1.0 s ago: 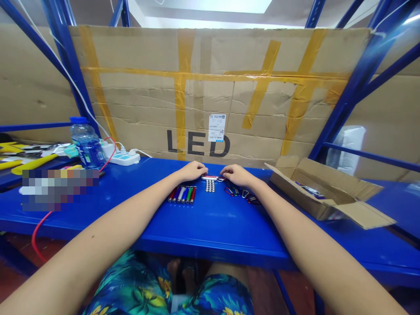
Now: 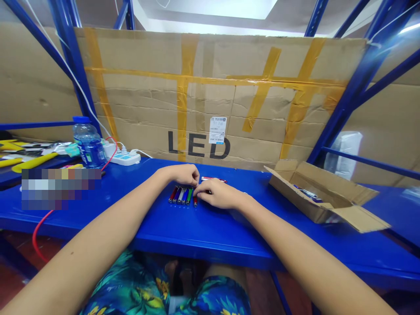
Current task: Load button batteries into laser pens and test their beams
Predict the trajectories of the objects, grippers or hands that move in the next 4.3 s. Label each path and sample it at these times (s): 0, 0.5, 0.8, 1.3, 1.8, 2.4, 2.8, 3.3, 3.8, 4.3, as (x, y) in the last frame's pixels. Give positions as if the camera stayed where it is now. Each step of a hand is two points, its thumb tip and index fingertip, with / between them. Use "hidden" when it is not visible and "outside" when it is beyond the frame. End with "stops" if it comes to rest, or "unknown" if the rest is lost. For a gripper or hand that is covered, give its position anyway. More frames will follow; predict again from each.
red laser pen: (196, 199) (205, 202) (225, 188) (227, 181) (226, 181) (225, 181) (225, 179) (220, 175) (222, 173) (218, 176)
left hand: (195, 186)/(194, 187) (200, 178)/(200, 180) (200, 182)/(201, 183) (200, 186)/(204, 188) (205, 185)/(208, 187) (205, 191)/(207, 192) (203, 188)/(207, 189) (202, 190)/(203, 190) (207, 177)/(208, 177) (217, 174)/(219, 173)
right hand: (199, 195)/(193, 200) (210, 211)/(210, 207) (226, 193)/(221, 184) (229, 183)/(225, 176) (228, 182)/(224, 177) (227, 183)/(222, 177) (226, 180)/(221, 175) (220, 172)/(224, 173) (220, 170)/(220, 168) (217, 181)/(219, 179)

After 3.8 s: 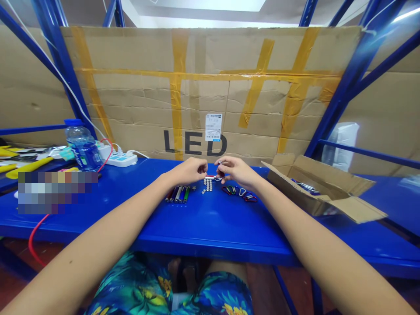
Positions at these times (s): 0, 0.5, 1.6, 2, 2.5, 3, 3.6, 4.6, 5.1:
left hand: (204, 175)/(206, 175) (214, 171)/(216, 171) (202, 193)/(202, 193) (199, 198)/(200, 195) (204, 187)/(204, 188) (217, 170)/(221, 169) (205, 184)/(203, 187) (200, 195)/(202, 194) (213, 169)/(215, 170)
right hand: (217, 167)/(217, 165) (214, 179)/(216, 177) (219, 178)/(216, 178) (219, 180)/(215, 179) (219, 179)/(216, 179) (218, 180)/(215, 177) (222, 178)/(219, 177) (221, 180)/(217, 179) (219, 182)/(215, 180)

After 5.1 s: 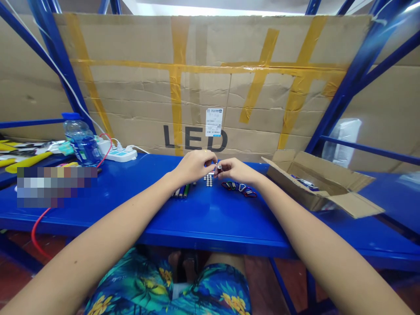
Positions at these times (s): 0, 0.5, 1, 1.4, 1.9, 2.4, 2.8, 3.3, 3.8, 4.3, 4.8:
red laser pen: (218, 170) (217, 169) (198, 151) (200, 152) (211, 160) (212, 160) (212, 161) (214, 160) (214, 159) (214, 161) (221, 162)
small laser pen end cap: hidden hidden (194, 182) (199, 184) (218, 158) (216, 159) (213, 159) hidden hidden hidden hidden
left hand: (213, 165)/(216, 165) (216, 167)/(218, 166) (199, 144)/(201, 144) (203, 150)/(205, 147) (215, 162)/(217, 162) (215, 162)/(216, 162) (214, 163)/(215, 163) (215, 162)/(219, 158) (216, 161)/(216, 158) (213, 159)/(213, 161) (212, 164)/(213, 165)
right hand: (219, 178)/(215, 175) (216, 176)/(214, 174) (201, 176)/(201, 175) (202, 183)/(200, 187) (219, 158)/(219, 160) (215, 158)/(216, 159) (212, 158)/(216, 159) (215, 157)/(218, 157) (213, 168)/(211, 163) (215, 164)/(211, 162) (218, 165)/(220, 162)

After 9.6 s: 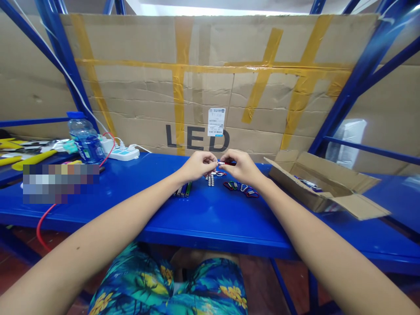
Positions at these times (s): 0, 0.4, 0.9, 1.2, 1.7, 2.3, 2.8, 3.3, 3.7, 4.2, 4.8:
red laser pen: (222, 164) (220, 164) (220, 163) (220, 163) (217, 149) (205, 146) (197, 155) (209, 159) (212, 158) (212, 159) (213, 162)
metal carabiner clip: hidden hidden hidden hidden (228, 185) (219, 187) (221, 170) (221, 166) stops
left hand: (219, 165)/(217, 167) (218, 167)/(218, 167) (218, 168)/(218, 168) (219, 165)/(218, 167) (207, 151)/(206, 152) (197, 142)/(196, 142) (202, 144)/(201, 144) (218, 162)/(218, 165) (218, 162)/(218, 164) (218, 162)/(217, 165) (216, 166)/(219, 164)
right hand: (221, 165)/(222, 164) (222, 165)/(220, 168) (222, 166)/(221, 172) (221, 164)/(221, 171) (227, 169)/(231, 175) (219, 185)/(223, 187) (220, 170)/(212, 162) (222, 169)/(217, 162) (220, 164)/(219, 165) (218, 163)/(225, 167) (222, 164)/(225, 172)

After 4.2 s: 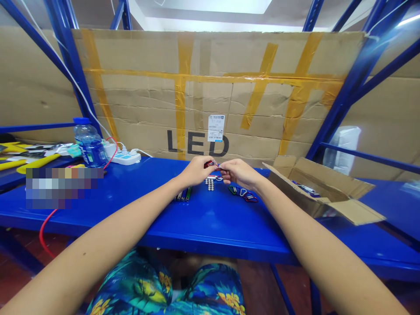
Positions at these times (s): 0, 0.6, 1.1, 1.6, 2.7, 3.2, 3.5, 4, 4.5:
left hand: (218, 167)/(216, 170) (215, 170)/(218, 169) (212, 165)/(212, 162) (219, 168)/(218, 166) (197, 141)/(211, 153) stops
right hand: (217, 168)/(224, 172) (222, 169)/(224, 177) (226, 164)/(225, 170) (219, 172)/(223, 177) (222, 169)/(221, 172) stops

